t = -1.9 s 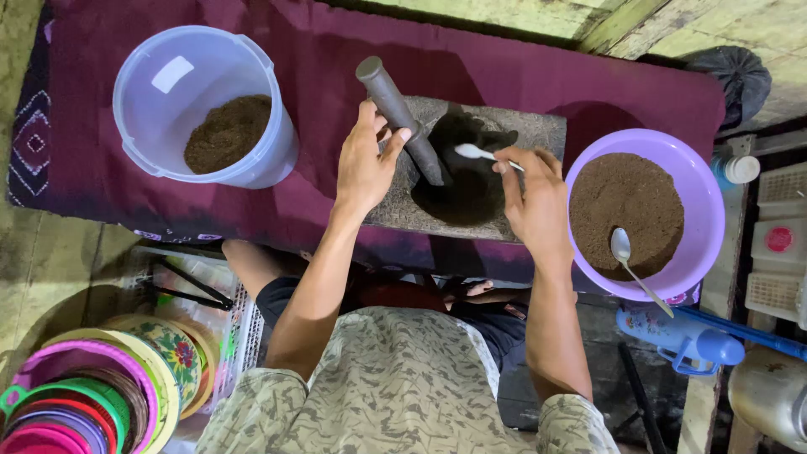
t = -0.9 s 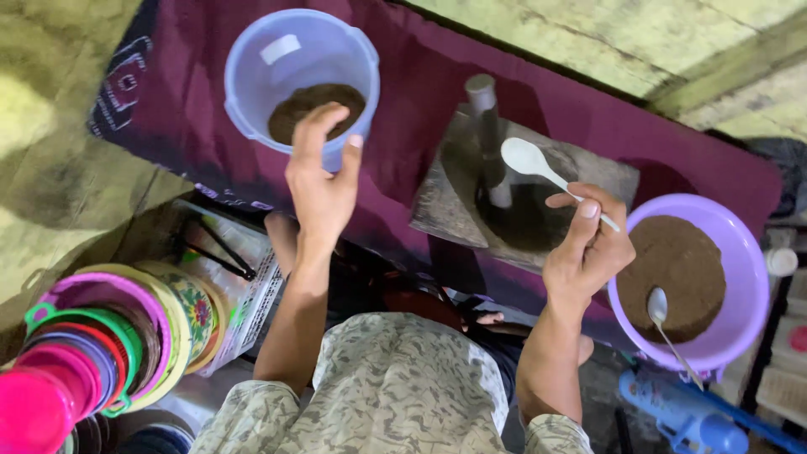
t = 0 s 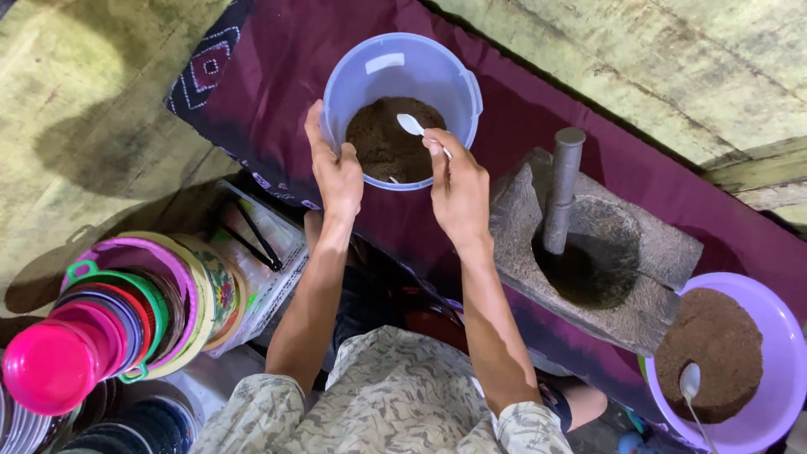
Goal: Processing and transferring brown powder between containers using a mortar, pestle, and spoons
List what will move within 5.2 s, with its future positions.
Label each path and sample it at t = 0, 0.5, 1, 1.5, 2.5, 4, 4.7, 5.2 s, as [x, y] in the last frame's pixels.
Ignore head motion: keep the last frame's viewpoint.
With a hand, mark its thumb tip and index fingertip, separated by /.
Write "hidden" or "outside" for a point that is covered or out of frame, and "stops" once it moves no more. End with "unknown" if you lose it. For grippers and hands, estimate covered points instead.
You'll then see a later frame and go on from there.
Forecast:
white plastic spoon: [421, 131] [419, 122] [405, 134] [414, 129] [432, 151] [411, 171] [411, 160] [435, 150]
translucent blue plastic bucket: [401, 111] [426, 141] [432, 144] [439, 146] [437, 141] [429, 142] stops
left hand: [348, 147]/[316, 100] [371, 139]/[361, 98] [376, 129]/[368, 97] [383, 135]/[376, 101] [376, 132]/[366, 96] [374, 115]/[368, 91] [372, 121]/[363, 94] [360, 102]/[355, 81]
right hand: [435, 147]/[425, 132] [426, 124]/[415, 116] [423, 147]/[411, 156] [436, 140]/[432, 126] [456, 158]/[454, 163] [431, 173]/[414, 170] [430, 156]/[417, 158] [457, 153]/[445, 151]

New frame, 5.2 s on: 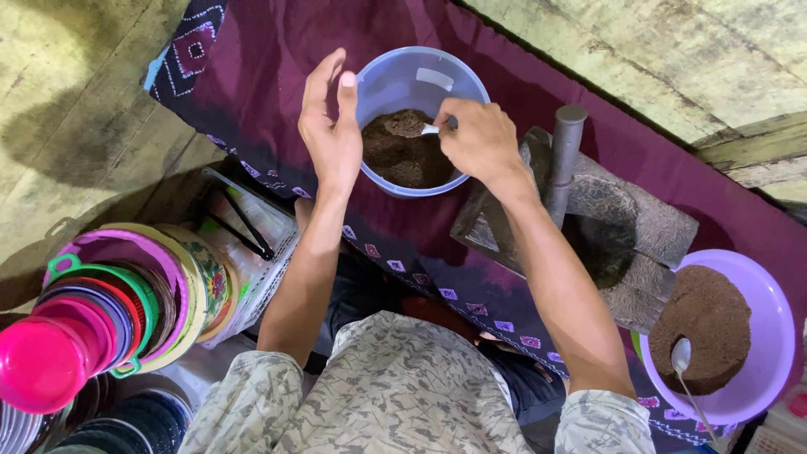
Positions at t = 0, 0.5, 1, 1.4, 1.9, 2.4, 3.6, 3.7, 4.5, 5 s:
white plastic spoon: [426, 129] [450, 124] [458, 126] [478, 137] [513, 170] [591, 214] [611, 240] [614, 238] [588, 240] [609, 236]
left hand: [347, 77]/[340, 54] [370, 79]/[399, 57] [376, 74]/[417, 65] [401, 86]/[440, 75] [435, 123]/[465, 99] [517, 155]/[550, 134] [593, 201]/[604, 197] [591, 198]/[603, 197] [585, 197]/[599, 201] [579, 187]/[592, 190]
right hand: [449, 130]/[437, 129] [476, 125]/[463, 127] [484, 127]/[470, 129] [507, 139]/[490, 138] [546, 176]/[525, 172] [618, 224]/[600, 218] [632, 262]/[626, 254] [634, 262]/[625, 254] [615, 248]/[610, 248] [644, 249]/[630, 247]

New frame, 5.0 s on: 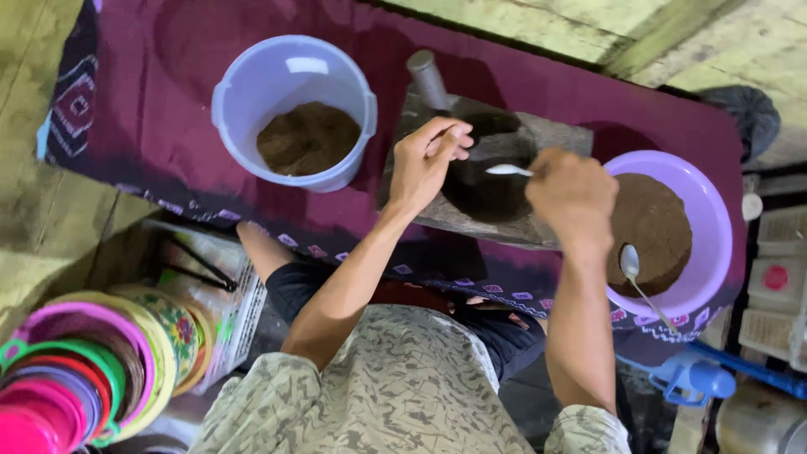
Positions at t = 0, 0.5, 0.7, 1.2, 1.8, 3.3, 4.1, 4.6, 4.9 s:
white plastic spoon: [513, 170] [353, 118] [293, 117] [287, 132] [290, 122] [317, 151] [307, 135] [300, 148] [294, 150]
left hand: [457, 130]/[470, 129] [238, 98]/[231, 77] [234, 108]/[227, 76] [222, 110]/[215, 75] stops
right hand: [544, 172]/[536, 175] [395, 126]/[363, 116] [320, 112]/[310, 120] [304, 125]/[302, 128] [314, 118]/[308, 122] [322, 139]/[330, 134] [317, 137]/[323, 137] [306, 140]/[318, 148] [295, 138]/[311, 148]

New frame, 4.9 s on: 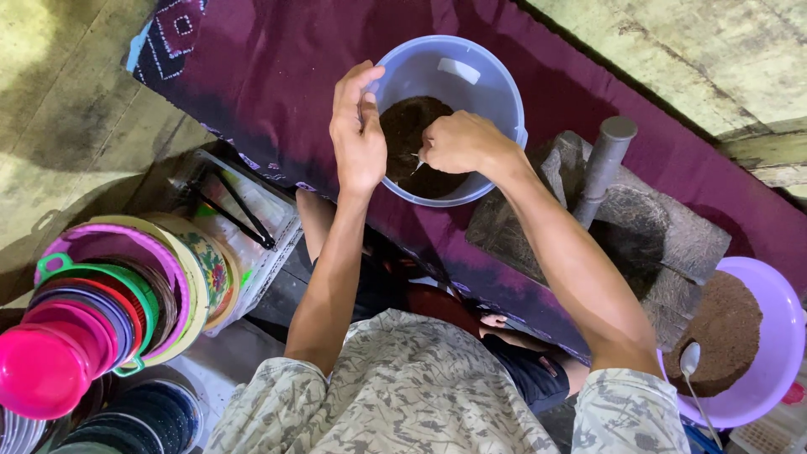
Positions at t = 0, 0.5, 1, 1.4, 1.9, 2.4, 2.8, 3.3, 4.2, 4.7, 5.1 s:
white plastic spoon: [419, 161] [415, 161] [424, 143] [445, 125] [485, 131] [583, 180] [686, 245] [649, 238] [629, 252] [515, 167] [423, 95]
left hand: [364, 103]/[381, 70] [364, 102]/[383, 72] [367, 99]/[383, 72] [353, 66]/[366, 46] [394, 83]/[436, 61] [489, 125]/[533, 98] [618, 169]/[651, 154] [677, 220]/[681, 220] [597, 215]/[607, 217] [414, 109]/[421, 93] [373, 119]/[393, 72]
right hand: [427, 151]/[434, 163] [425, 147]/[448, 162] [443, 127]/[468, 142] [466, 109]/[473, 138] [512, 124]/[507, 145] [617, 177]/[606, 201] [726, 256]/[706, 271] [678, 262]/[675, 258] [668, 263]/[651, 263] [557, 192]/[548, 198] [456, 98]/[443, 102]

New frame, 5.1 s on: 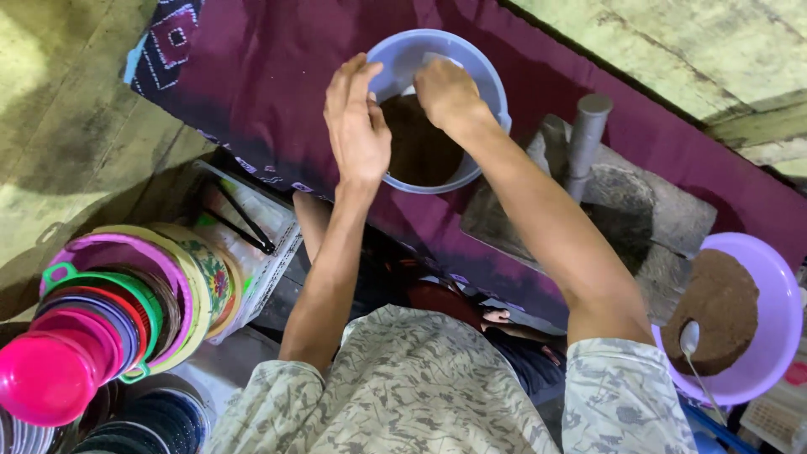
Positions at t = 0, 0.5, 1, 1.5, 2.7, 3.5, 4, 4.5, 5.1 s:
white plastic spoon: [410, 91] [411, 111] [412, 132] [414, 154] [428, 123] [451, 101] [462, 105] [548, 122] [665, 213]
left hand: [362, 113]/[378, 66] [361, 117]/[377, 67] [357, 115]/[376, 68] [355, 119]/[375, 65] [350, 56]/[366, 49] [363, 67]/[405, 49] [372, 74]/[414, 51] [448, 84]/[491, 51] [640, 168]/[662, 154]
right hand: [442, 92]/[430, 97] [434, 138]/[448, 130] [452, 136]/[450, 138] [430, 149]/[432, 157] [448, 113]/[455, 128] [482, 93]/[465, 104] [498, 98]/[475, 107] [604, 126]/[561, 130] [726, 235]/[674, 214]

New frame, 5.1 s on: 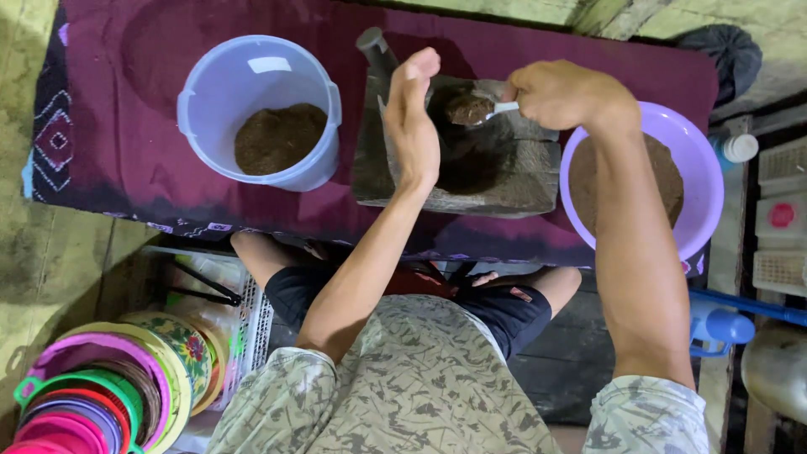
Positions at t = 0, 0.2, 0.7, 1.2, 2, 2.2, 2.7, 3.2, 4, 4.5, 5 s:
white plastic spoon: [494, 110] [492, 119] [462, 140] [482, 135] [468, 164] [475, 155] [471, 163] [466, 156] [455, 122] [274, 112] [288, 142]
left hand: [409, 74]/[434, 57] [452, 87]/[465, 87] [418, 113]/[433, 115] [412, 112]/[426, 114] [413, 114]/[426, 117] [413, 114]/[427, 118] [409, 116]/[423, 119] [412, 118]/[425, 120] [311, 108]/[326, 109] [211, 110]/[203, 89] [218, 108]/[211, 95]
right hand: [543, 104]/[508, 109] [527, 140]/[508, 119] [483, 147]/[485, 152] [506, 142]/[505, 144] [487, 167]/[489, 166] [497, 159]/[500, 162] [495, 162]/[494, 169] [484, 162]/[489, 163] [485, 136]/[471, 133] [293, 117]/[291, 107] [298, 136]/[305, 134]

